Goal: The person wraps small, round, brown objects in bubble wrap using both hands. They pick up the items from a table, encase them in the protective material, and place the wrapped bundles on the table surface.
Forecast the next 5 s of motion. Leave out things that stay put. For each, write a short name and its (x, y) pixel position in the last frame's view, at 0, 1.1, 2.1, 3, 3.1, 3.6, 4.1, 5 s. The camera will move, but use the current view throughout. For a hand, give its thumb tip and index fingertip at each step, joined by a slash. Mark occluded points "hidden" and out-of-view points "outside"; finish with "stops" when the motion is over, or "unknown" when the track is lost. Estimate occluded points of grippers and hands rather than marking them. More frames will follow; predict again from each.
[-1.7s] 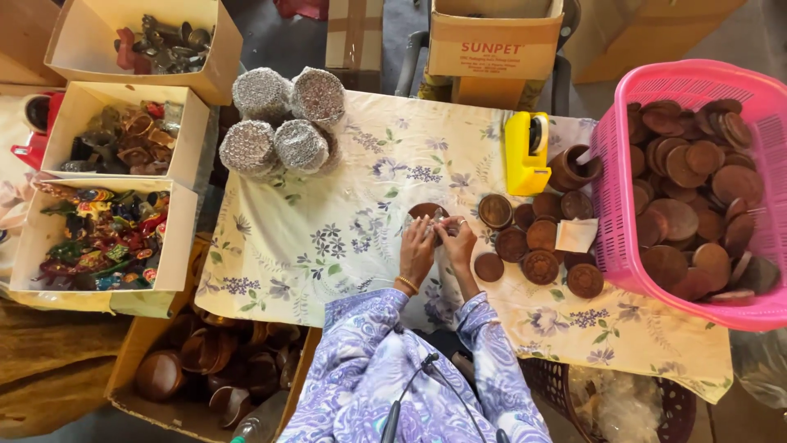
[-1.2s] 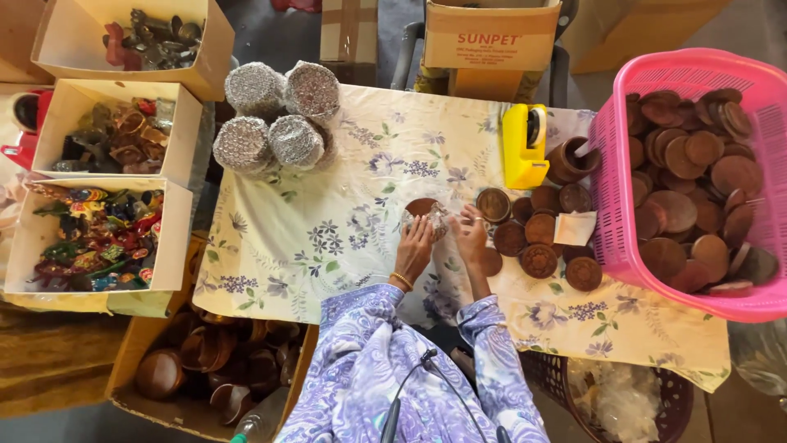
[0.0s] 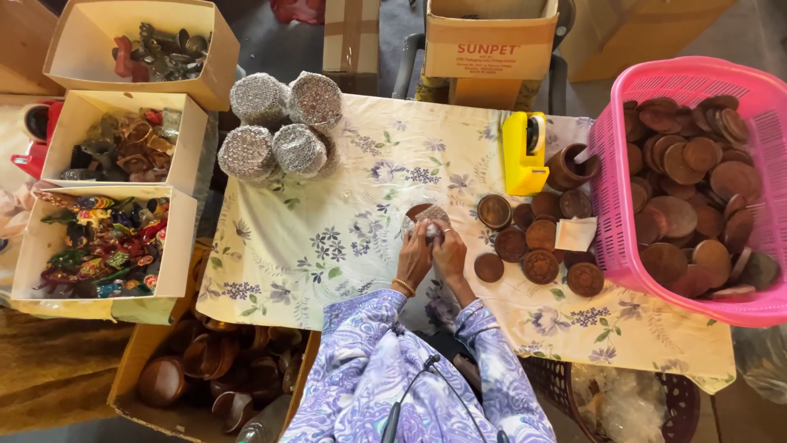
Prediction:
right hand: (437, 232)/(434, 220) (432, 231)/(440, 221) (438, 237)/(442, 221) (554, 151)/(553, 157) (552, 151)/(553, 161) (545, 154)/(546, 162) (540, 171)/(547, 176) (434, 222)/(436, 225)

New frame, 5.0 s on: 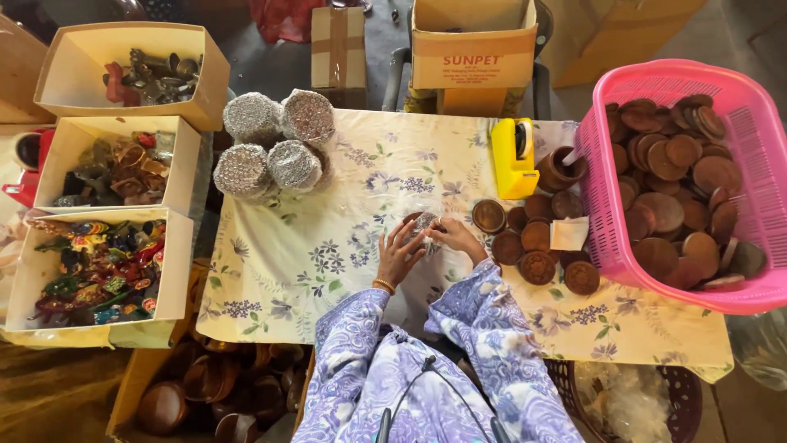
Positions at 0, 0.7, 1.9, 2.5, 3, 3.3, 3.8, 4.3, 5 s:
left hand: (424, 252)/(424, 233) (427, 253)/(426, 233) (424, 251)/(422, 232) (414, 243)/(397, 240) (396, 240)/(388, 219) (404, 229)/(418, 216) (406, 233)/(418, 224) (411, 238)/(413, 234) (416, 234)/(414, 220)
right hand: (427, 231)/(428, 234) (430, 230)/(431, 234) (430, 265)/(446, 252) (442, 228)/(448, 228) (441, 229)/(455, 221) (438, 251)/(431, 237) (421, 238)/(425, 236) (421, 236)/(426, 232) (423, 234)/(431, 232)

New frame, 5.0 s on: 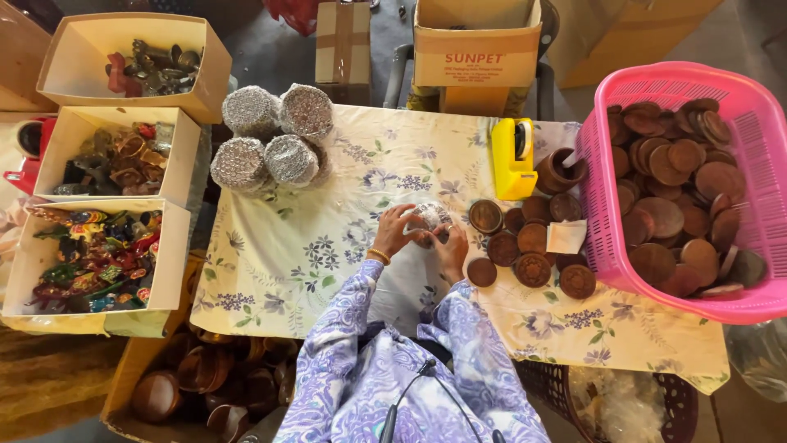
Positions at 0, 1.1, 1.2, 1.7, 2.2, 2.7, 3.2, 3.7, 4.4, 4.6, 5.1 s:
right hand: (428, 233)/(437, 232) (534, 162)/(536, 171) (544, 156)/(540, 162) (535, 188)/(538, 192) (544, 188)/(543, 192) (536, 193)/(535, 195) (546, 192)/(545, 196) (447, 227)/(451, 227) (429, 231)/(441, 222) (429, 235)/(441, 223) (442, 219)/(457, 206)

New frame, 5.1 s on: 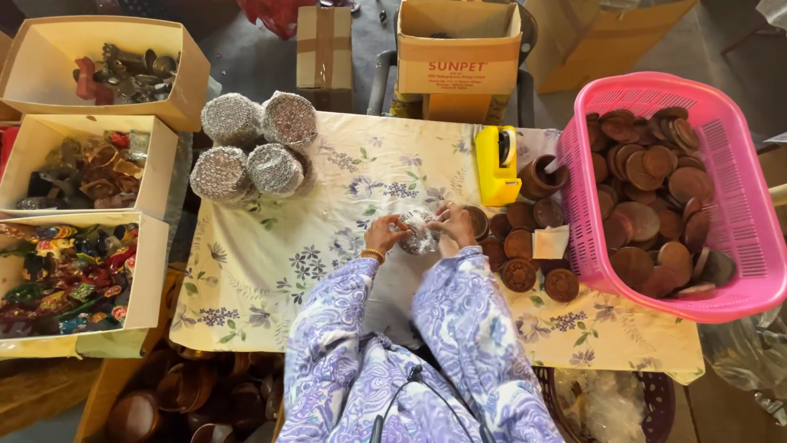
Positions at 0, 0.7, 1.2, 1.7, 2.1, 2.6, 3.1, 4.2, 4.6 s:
round brown wooden container: (417, 233) (416, 232) (416, 235) (407, 237) (408, 264) (407, 266) stops
clear bubble wrap sheet: (412, 246) (412, 248) (399, 249) (393, 245) (404, 261) stops
left hand: (411, 233)/(403, 226) (408, 233)/(401, 218) (369, 257)/(363, 236) (398, 254)/(365, 242) (394, 242)/(361, 241) (399, 238)/(389, 239) (399, 239)/(387, 242) (399, 238)/(397, 240) (400, 246)/(393, 230)
right hand: (424, 228)/(438, 214) (407, 244)/(438, 214) (403, 243)/(421, 221) (389, 230)/(392, 203) (406, 240)/(429, 245) (418, 233)/(409, 238) (419, 240)/(412, 237) (408, 241)/(403, 241) (411, 242)/(409, 238)

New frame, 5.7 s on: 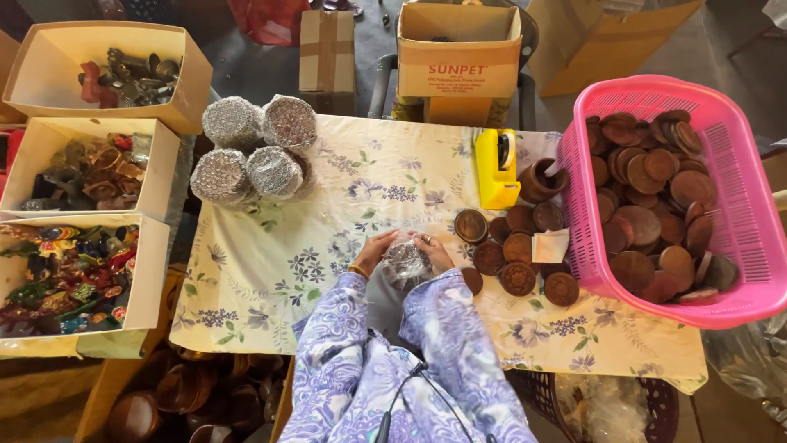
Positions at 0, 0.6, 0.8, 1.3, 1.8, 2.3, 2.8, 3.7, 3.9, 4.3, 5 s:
round brown wooden container: (407, 262) (406, 263) (406, 265) (405, 261) (408, 256) (406, 250) (407, 232) stops
clear bubble wrap sheet: (405, 261) (405, 262) (405, 264) (402, 261) (407, 256) (404, 252) (407, 232) stops
left hand: (399, 237)/(401, 230) (407, 238)/(407, 230) (405, 239)/(403, 235) (405, 248)/(405, 233) (405, 242)/(403, 230) (405, 232)/(403, 221) (411, 248)/(402, 211) stops
right hand: (414, 238)/(407, 232) (414, 237)/(408, 234) (413, 239)/(409, 233) (412, 236)/(411, 230) (404, 278)/(408, 229) (415, 268)/(410, 222) (417, 258)/(403, 210) (423, 255)/(410, 207) (423, 258)/(413, 208) (521, 166)/(526, 158) (511, 163)/(515, 171)

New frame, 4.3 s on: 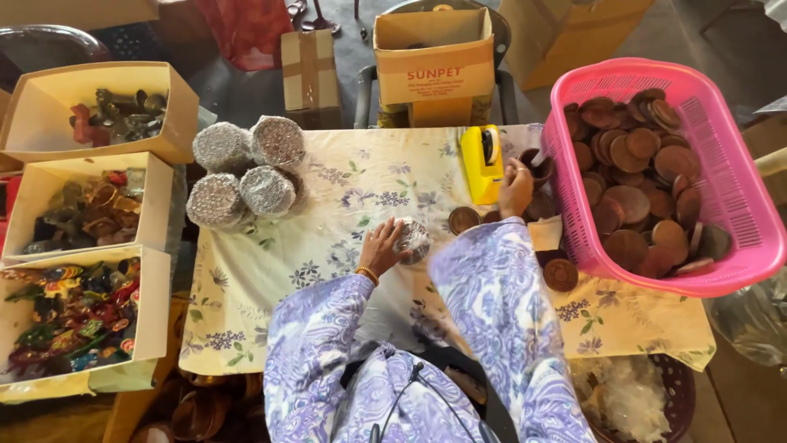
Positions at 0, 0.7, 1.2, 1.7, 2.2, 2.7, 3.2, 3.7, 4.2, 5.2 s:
right hand: (507, 165)/(511, 157) (498, 163)/(502, 171) (500, 182)/(500, 190) (504, 183)/(509, 187) (430, 205)/(428, 207) (401, 214)/(407, 218) (402, 219)/(416, 225) (408, 228)/(425, 235) (463, 200)/(471, 202) (503, 170)/(504, 177)

